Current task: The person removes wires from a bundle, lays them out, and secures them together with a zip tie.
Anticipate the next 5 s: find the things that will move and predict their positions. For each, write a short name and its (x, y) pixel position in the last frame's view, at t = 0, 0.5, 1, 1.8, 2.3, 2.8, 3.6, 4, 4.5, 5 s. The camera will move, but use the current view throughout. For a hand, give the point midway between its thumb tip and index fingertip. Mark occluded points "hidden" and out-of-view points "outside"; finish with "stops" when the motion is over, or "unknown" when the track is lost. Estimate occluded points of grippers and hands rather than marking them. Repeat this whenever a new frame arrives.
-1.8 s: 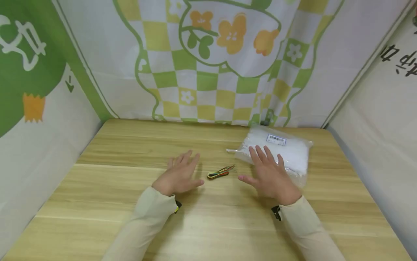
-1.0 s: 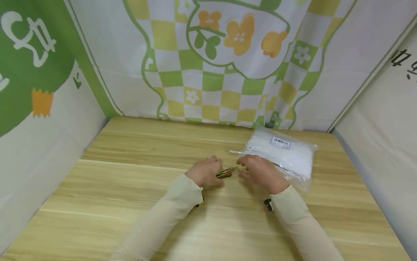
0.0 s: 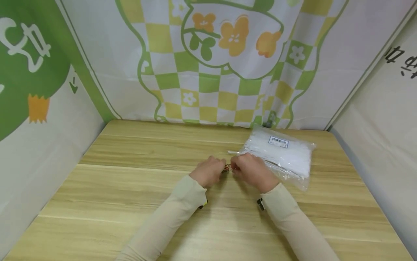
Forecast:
bundle of colored wires: (227, 168) (226, 167) (224, 170) (221, 174) (222, 172) (212, 171) (208, 167) (198, 167) (195, 164) (191, 164)
left hand: (216, 171) (216, 172) (219, 174) (210, 175) (209, 174) (200, 172) (201, 169) (191, 170) (186, 168) (181, 167)
right hand: (228, 169) (224, 170) (226, 169) (233, 168) (229, 169) (246, 166) (248, 165) (255, 165) (256, 164) (257, 160)

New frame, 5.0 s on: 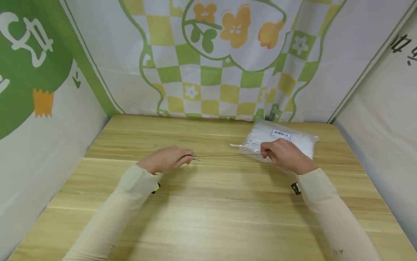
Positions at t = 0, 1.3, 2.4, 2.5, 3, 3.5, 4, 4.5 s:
bundle of colored wires: (194, 157) (179, 159) (166, 163) (165, 164) (171, 158) (176, 153) (181, 155) (175, 162)
thin dark wire: (226, 155) (219, 157) (214, 158) (213, 161) (222, 158) (214, 176) (215, 177) (215, 164)
left hand: (183, 161) (169, 161) (157, 163) (155, 165) (161, 160) (177, 158) (178, 163) (170, 165)
right hand: (259, 154) (262, 156) (262, 158) (263, 159) (259, 159) (251, 165) (250, 166) (254, 163)

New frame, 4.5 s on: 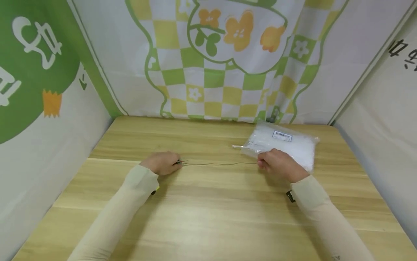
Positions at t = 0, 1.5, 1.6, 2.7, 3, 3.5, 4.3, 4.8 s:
bundle of colored wires: (179, 162) (179, 163) (177, 164) (193, 162) (204, 167) (213, 171) (210, 171) (203, 167)
thin dark wire: (218, 164) (222, 181) stops
left hand: (174, 166) (175, 168) (174, 167) (190, 166) (200, 171) (209, 174) (206, 175) (202, 169)
right hand: (256, 164) (255, 168) (256, 167) (230, 166) (220, 170) (216, 174) (222, 172) (233, 164)

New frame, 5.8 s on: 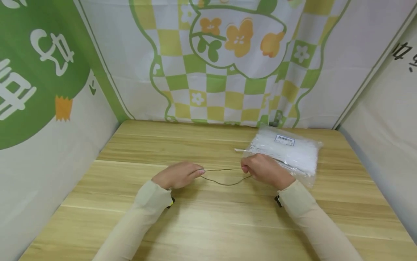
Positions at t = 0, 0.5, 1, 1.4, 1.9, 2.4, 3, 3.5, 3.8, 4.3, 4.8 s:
bundle of colored wires: (199, 170) (197, 171) (190, 168) (189, 168) (185, 166) (185, 166) (180, 165) (176, 164) (172, 164) (171, 164) (166, 168)
thin dark wire: (223, 170) (222, 169) (223, 166) (222, 166) (221, 165) (223, 163) (221, 163) (220, 164) (218, 162) (216, 163) (213, 166)
left hand: (198, 173) (196, 170) (189, 167) (185, 174) (182, 172) (184, 170) (174, 170) (171, 170) (168, 169) (165, 169) (161, 173)
right hand: (244, 167) (246, 166) (255, 164) (256, 164) (255, 164) (258, 162) (262, 162) (263, 162) (257, 159) (255, 160) (252, 163)

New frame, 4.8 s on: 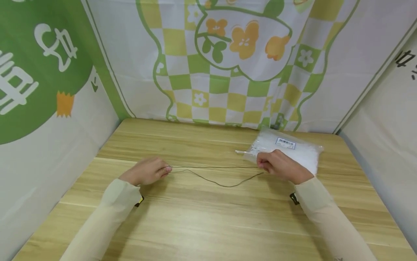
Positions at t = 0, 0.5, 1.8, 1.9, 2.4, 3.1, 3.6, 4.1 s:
bundle of colored wires: (167, 167) (167, 168) (159, 172) (161, 171) (177, 168) (200, 170) (211, 170) (217, 169)
thin dark wire: (214, 167) (214, 170) (213, 178) (213, 178) (220, 177) stops
left hand: (162, 172) (161, 173) (157, 176) (159, 175) (174, 171) (196, 173) (205, 174) (215, 170)
right hand: (254, 165) (253, 168) (247, 173) (247, 172) (242, 170) (227, 169) (218, 170) (215, 170)

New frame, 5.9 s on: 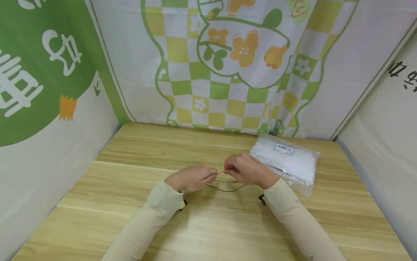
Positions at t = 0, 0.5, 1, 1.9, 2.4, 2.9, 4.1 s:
bundle of colored wires: (212, 174) (209, 171) (206, 170) (189, 169) (182, 169) (177, 171) (173, 168)
left hand: (208, 178) (204, 175) (200, 174) (184, 172) (177, 173) (174, 176) (175, 170)
right hand: (221, 173) (232, 171) (229, 173) (242, 171) (248, 170) (255, 169) (255, 171)

